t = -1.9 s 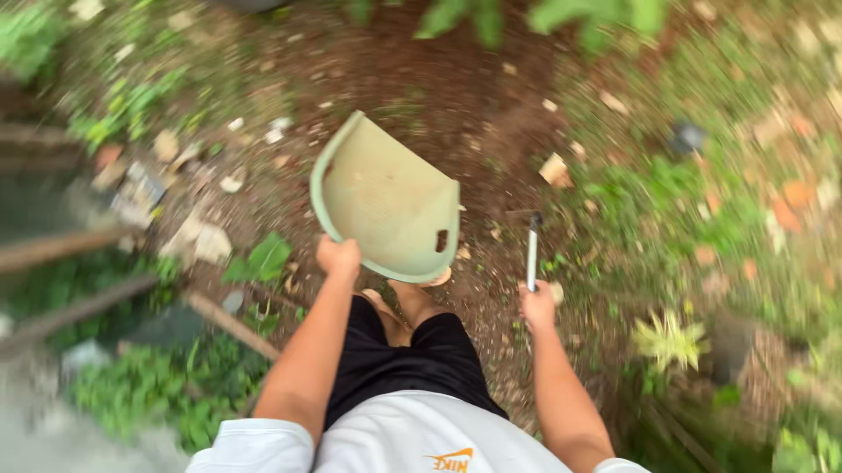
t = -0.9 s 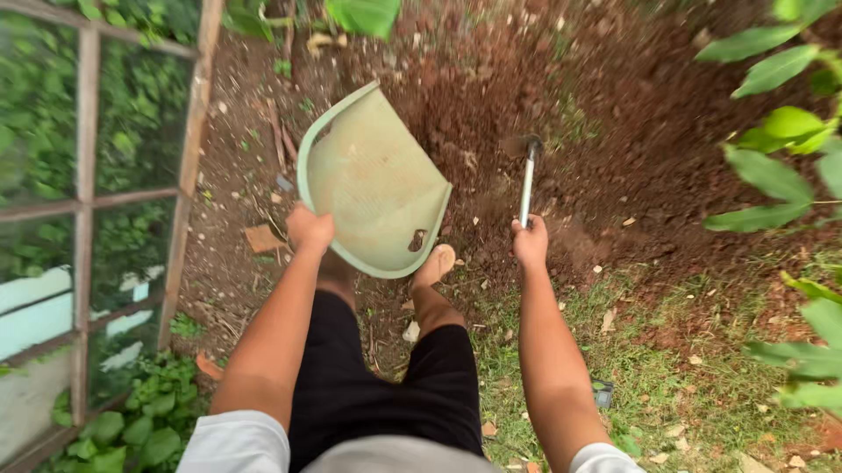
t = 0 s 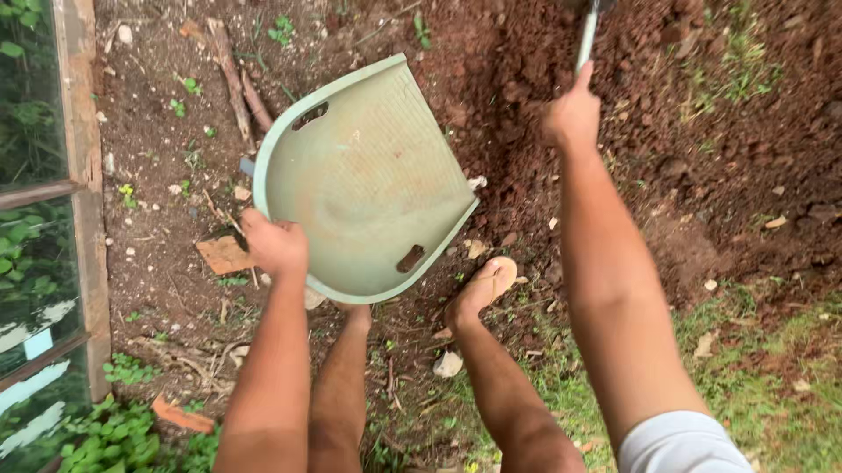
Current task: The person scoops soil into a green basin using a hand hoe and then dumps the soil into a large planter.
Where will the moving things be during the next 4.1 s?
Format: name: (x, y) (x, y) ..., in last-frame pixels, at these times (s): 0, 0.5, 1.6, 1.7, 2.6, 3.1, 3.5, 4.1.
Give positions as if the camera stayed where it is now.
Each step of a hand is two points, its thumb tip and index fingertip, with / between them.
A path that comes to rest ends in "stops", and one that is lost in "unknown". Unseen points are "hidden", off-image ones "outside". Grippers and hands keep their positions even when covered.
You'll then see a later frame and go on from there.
hand hoe with silver handle: (587, 42) (481, 170) (697, 94) (710, 84) outside (504, 95) (433, 96) (472, 148)
left hand: (277, 218)/(259, 218) (282, 203)/(263, 198) (288, 199)/(285, 187) (287, 200)/(286, 188) (293, 208)/(290, 198) (294, 219)/(289, 212) (294, 227)/(293, 219) (290, 227)/(285, 216)
right hand: (565, 101)/(594, 62) (487, 235)/(492, 196) (651, 138)/(682, 120) (680, 114)/(701, 102) (566, 59)/(584, 20) (494, 163)/(514, 115) (455, 162)/(450, 113) (511, 192)/(494, 148)

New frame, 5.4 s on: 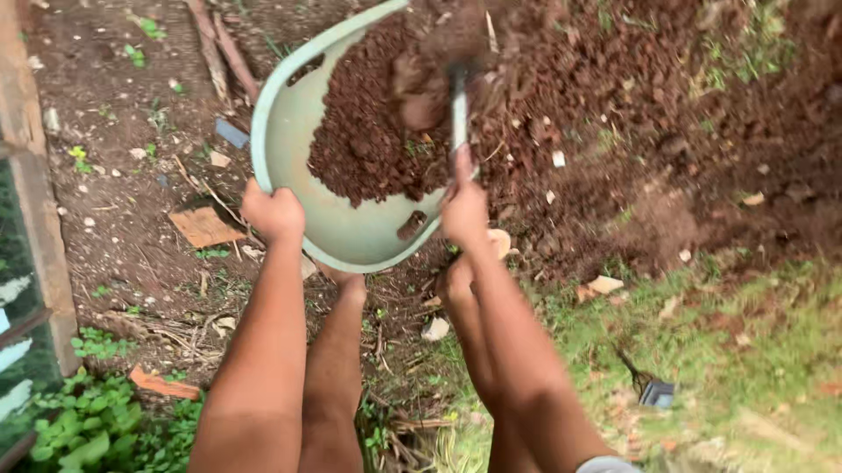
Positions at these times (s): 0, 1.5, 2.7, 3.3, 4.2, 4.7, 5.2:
pale green plastic scoop basin: (362, 142) (365, 146) (357, 140) (357, 132) (361, 119) (356, 122) (349, 122)
hand hoe with silver handle: (459, 121) (619, 50) (423, 57) (640, 175) (584, 201) (430, 187) (457, 216)
left hand: (276, 190)/(275, 177) (281, 187)/(282, 175) (278, 198)/(277, 187) (263, 166)/(266, 154) (258, 133)/(268, 113) (259, 138)/(240, 109) (259, 94)/(230, 40)
right hand: (457, 178)/(457, 150) (584, 95)/(625, 59) (422, 136)/(438, 92) (621, 182)/(624, 179) (567, 198)/(564, 198) (402, 217)/(433, 199) (407, 227)/(412, 231)

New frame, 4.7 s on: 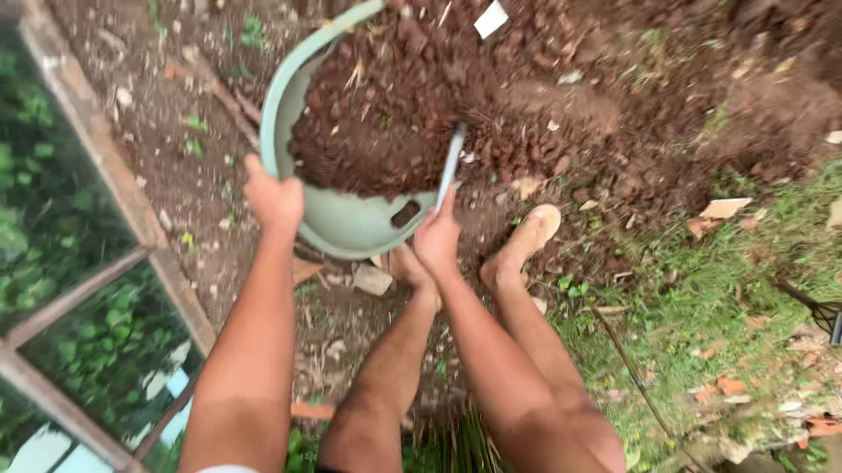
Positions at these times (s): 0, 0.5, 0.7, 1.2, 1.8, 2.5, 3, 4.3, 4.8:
pale green plastic scoop basin: (362, 134) (363, 137) (373, 142) (464, 194) hidden hidden hidden hidden hidden
hand hoe with silver handle: (450, 168) (499, 188) (481, 191) (617, 190) hidden hidden hidden hidden hidden
left hand: (284, 181)/(263, 162) (278, 143)/(242, 109) (279, 108)/(266, 70) (334, 200)/(331, 182) unknown
right hand: (433, 208)/(457, 179) (452, 216)/(457, 218) (439, 208)/(446, 209) (553, 231)/(560, 232) outside unknown

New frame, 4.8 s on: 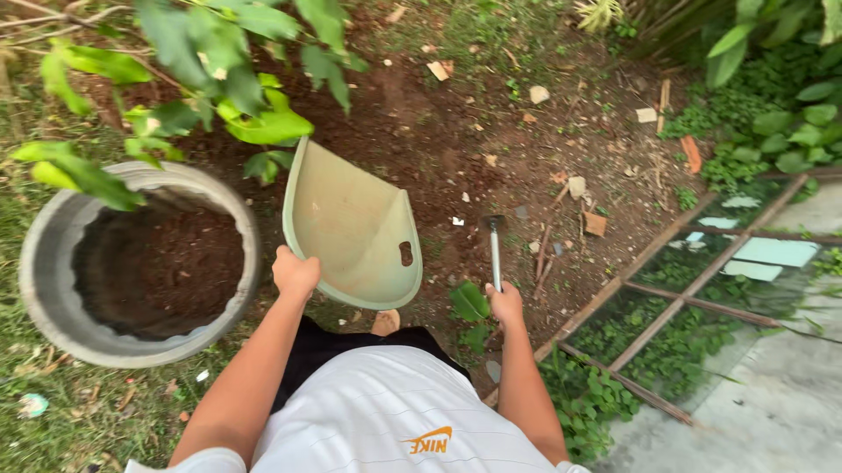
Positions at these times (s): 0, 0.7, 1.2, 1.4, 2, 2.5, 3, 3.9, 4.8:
pale green plastic scoop basin: (351, 226) (400, 148) (406, 110) (418, 100) (423, 152) (394, 168) (401, 159) (396, 168) (392, 178)
hand hoe with silver handle: (495, 256) (519, 189) (535, 107) (534, 69) (481, 65) (451, 94) (435, 143) (431, 151) (422, 166)
left hand: (311, 262)/(294, 256) (356, 170)/(342, 166) (378, 134)/(362, 134) (405, 127)/(387, 131) (404, 174)/(394, 175) (363, 181)/(358, 182) (370, 173)/(366, 174) (367, 187)/(359, 186) (370, 199)/(359, 201)
right hand: (487, 286)/(489, 293) (514, 215)/(525, 209) (539, 130)/(547, 127) (542, 88)/(545, 86) (490, 78)/(492, 71) (449, 112)/(455, 99) (443, 158)/(443, 154) (447, 167)/(443, 154) (436, 174)/(431, 165)

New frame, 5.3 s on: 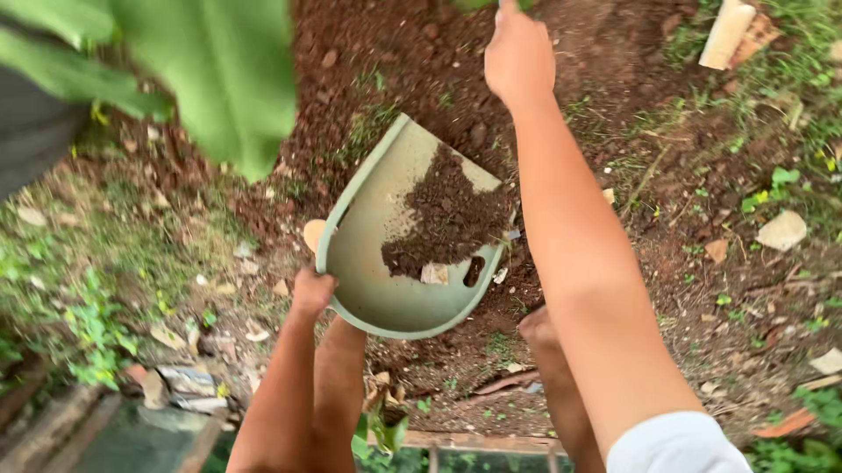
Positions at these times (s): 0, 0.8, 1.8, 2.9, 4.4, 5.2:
pale green plastic scoop basin: (412, 230) (416, 187) (305, 110) (233, 69) (273, 73) (273, 73)
hand hoe with silver handle: (509, 242) (583, 211) (531, 196) (427, 210) (444, 276) (572, 342)
left hand: (332, 278)/(332, 263) (324, 204)/(323, 199) (200, 145)/(177, 127) (62, 18)/(92, 14) (353, 253)/(368, 239) (463, 283)/(466, 273)
right hand: (499, 25)/(504, 14) (557, 258)/(572, 239) (511, 208)/(496, 209) (405, 209)/(395, 210) (409, 296)/(421, 285) (544, 343)/(554, 347)

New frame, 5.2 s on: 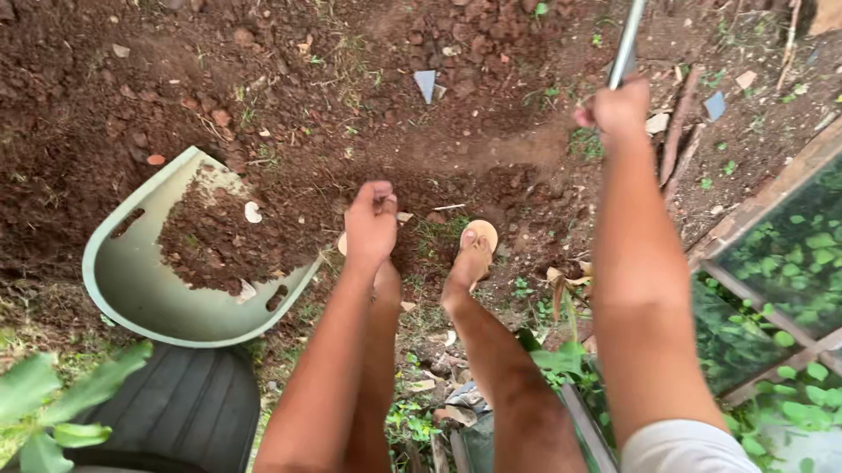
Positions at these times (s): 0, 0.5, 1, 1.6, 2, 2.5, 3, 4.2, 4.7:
hand hoe with silver handle: (626, 46) (551, 53) (457, 84) (312, 134) (340, 35) outside (313, 98) (595, 113) (441, 163)
left hand: (392, 196)/(388, 185) (379, 175)/(379, 164) (338, 170)/(338, 160) (279, 166)/(278, 156) (239, 173)/(237, 166) (233, 205)/(230, 199) (268, 193)/(266, 188) (410, 169)/(409, 160) (388, 227)/(387, 219)
right hand: (599, 91)/(618, 77) (532, 87)/(525, 80) (448, 146)/(468, 115) (331, 184)/(332, 142) (338, 96)/(356, 61) (306, 56)/(311, 23) (349, 162)/(338, 118) (563, 138)/(573, 131) (429, 227)/(433, 218)

